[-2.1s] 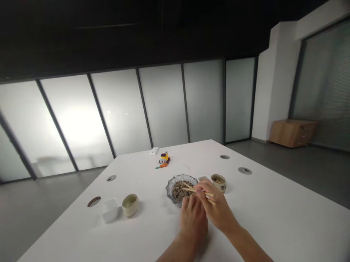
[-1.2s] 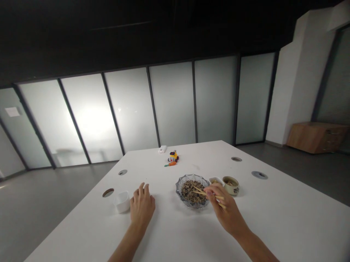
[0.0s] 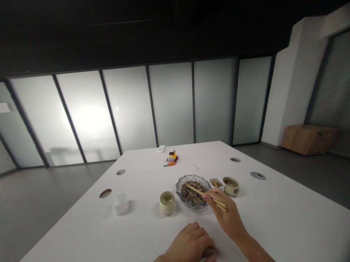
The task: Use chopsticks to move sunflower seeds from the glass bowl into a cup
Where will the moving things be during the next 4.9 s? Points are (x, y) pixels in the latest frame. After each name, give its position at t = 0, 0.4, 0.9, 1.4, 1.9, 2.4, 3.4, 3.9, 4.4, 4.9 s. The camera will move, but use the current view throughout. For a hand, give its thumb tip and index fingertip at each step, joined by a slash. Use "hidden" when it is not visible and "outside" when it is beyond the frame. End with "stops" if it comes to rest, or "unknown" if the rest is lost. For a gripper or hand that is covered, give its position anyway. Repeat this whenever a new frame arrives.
wooden chopsticks: (207, 196) (194, 207) (205, 196) (201, 200) (198, 204) (204, 197) (203, 197) (196, 205) (203, 198) (202, 198)
left hand: outside/(213, 254) (210, 257)/(209, 248) stops
right hand: (207, 196)/(203, 199) (196, 208)/(191, 211) (205, 195)/(202, 198) (200, 199)/(197, 202) (200, 204)/(195, 208) (204, 196)/(200, 196) (203, 198)/(199, 199) (197, 206)/(193, 208) (202, 198)/(199, 200) (201, 197)/(198, 198)

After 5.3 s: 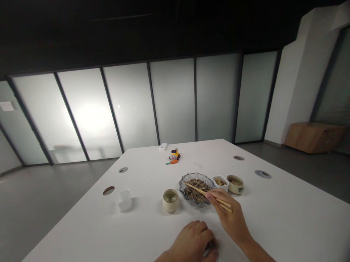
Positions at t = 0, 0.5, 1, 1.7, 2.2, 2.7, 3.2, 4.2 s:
wooden chopsticks: (209, 196) (205, 202) (210, 199) (209, 202) (210, 202) (210, 198) (200, 209) (209, 199)
right hand: (209, 195)/(206, 197) (206, 201)/(202, 205) (208, 196)/(205, 199) (206, 199)/(204, 203) (207, 200)/(204, 204) (211, 197)/(206, 199) (203, 210)/(197, 213) (208, 197)/(203, 198)

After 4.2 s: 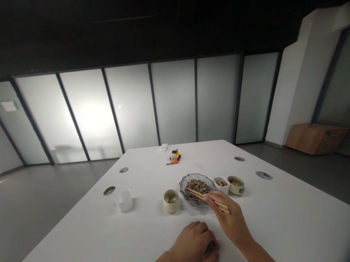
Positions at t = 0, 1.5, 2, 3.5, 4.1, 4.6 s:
wooden chopsticks: (208, 199) (207, 197) (206, 198) (200, 207) (212, 193) (209, 195)
right hand: (207, 198)/(203, 199) (213, 192)/(207, 196) (211, 192)/(205, 197) (202, 204)/(198, 209) (211, 192)/(208, 191) (209, 194)/(206, 196)

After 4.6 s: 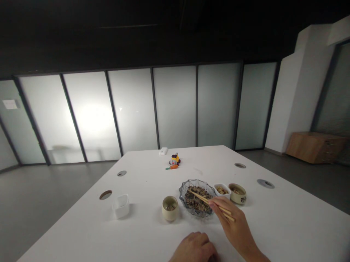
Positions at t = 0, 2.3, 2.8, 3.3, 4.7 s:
wooden chopsticks: (211, 204) (201, 209) (211, 198) (207, 200) (210, 203)
right hand: (212, 203)/(208, 205) (205, 206)/(203, 214) (211, 199)/(209, 200) (206, 201)/(205, 203) (213, 201)/(210, 202)

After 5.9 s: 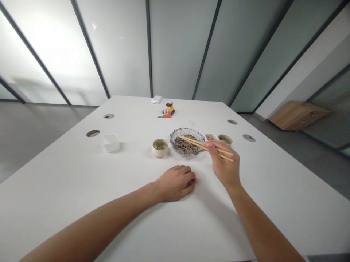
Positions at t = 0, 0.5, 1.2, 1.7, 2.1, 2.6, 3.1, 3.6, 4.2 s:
wooden chopsticks: (205, 146) (199, 149) (194, 151) (205, 146) (203, 147) (202, 148) (198, 150) (193, 154) (188, 155)
plain beige ceramic cup: (160, 148) (160, 148) (160, 148) (160, 148) (160, 148) (160, 148) (160, 148) (160, 148) (150, 141)
left hand: (193, 186)/(192, 184) (192, 186)/(193, 184) (192, 186)/(191, 185) (192, 187)/(193, 184) (193, 187)/(193, 184) (192, 186)/(191, 185) (193, 186)/(191, 185) (194, 186)/(191, 186) (154, 145)/(145, 132)
right hand: (208, 144)/(203, 147) (200, 147)/(197, 149) (201, 148)/(197, 151) (206, 145)/(203, 147) (203, 146)/(200, 147) (207, 145)/(201, 148) (201, 149)/(196, 150) (195, 153)/(191, 156) (192, 155)/(187, 157)

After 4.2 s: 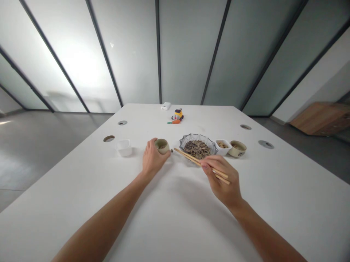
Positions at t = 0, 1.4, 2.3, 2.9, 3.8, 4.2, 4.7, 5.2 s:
wooden chopsticks: (201, 163) (192, 167) (195, 171) (187, 179) (188, 182) (187, 180) (186, 179) (190, 175)
left hand: (166, 152)/(158, 140) (164, 150)/(157, 140) (164, 151)/(157, 140) (164, 152)/(157, 140) (164, 152)/(158, 140) (164, 152)/(158, 141) (165, 152)/(159, 141) (171, 157)/(168, 143)
right hand: (204, 163)/(200, 165) (193, 171)/(189, 171) (195, 173)/(191, 174) (184, 182)/(183, 183) (189, 189)/(181, 188) (186, 186)/(180, 186) (184, 186)/(181, 186) (192, 185)/(185, 181)

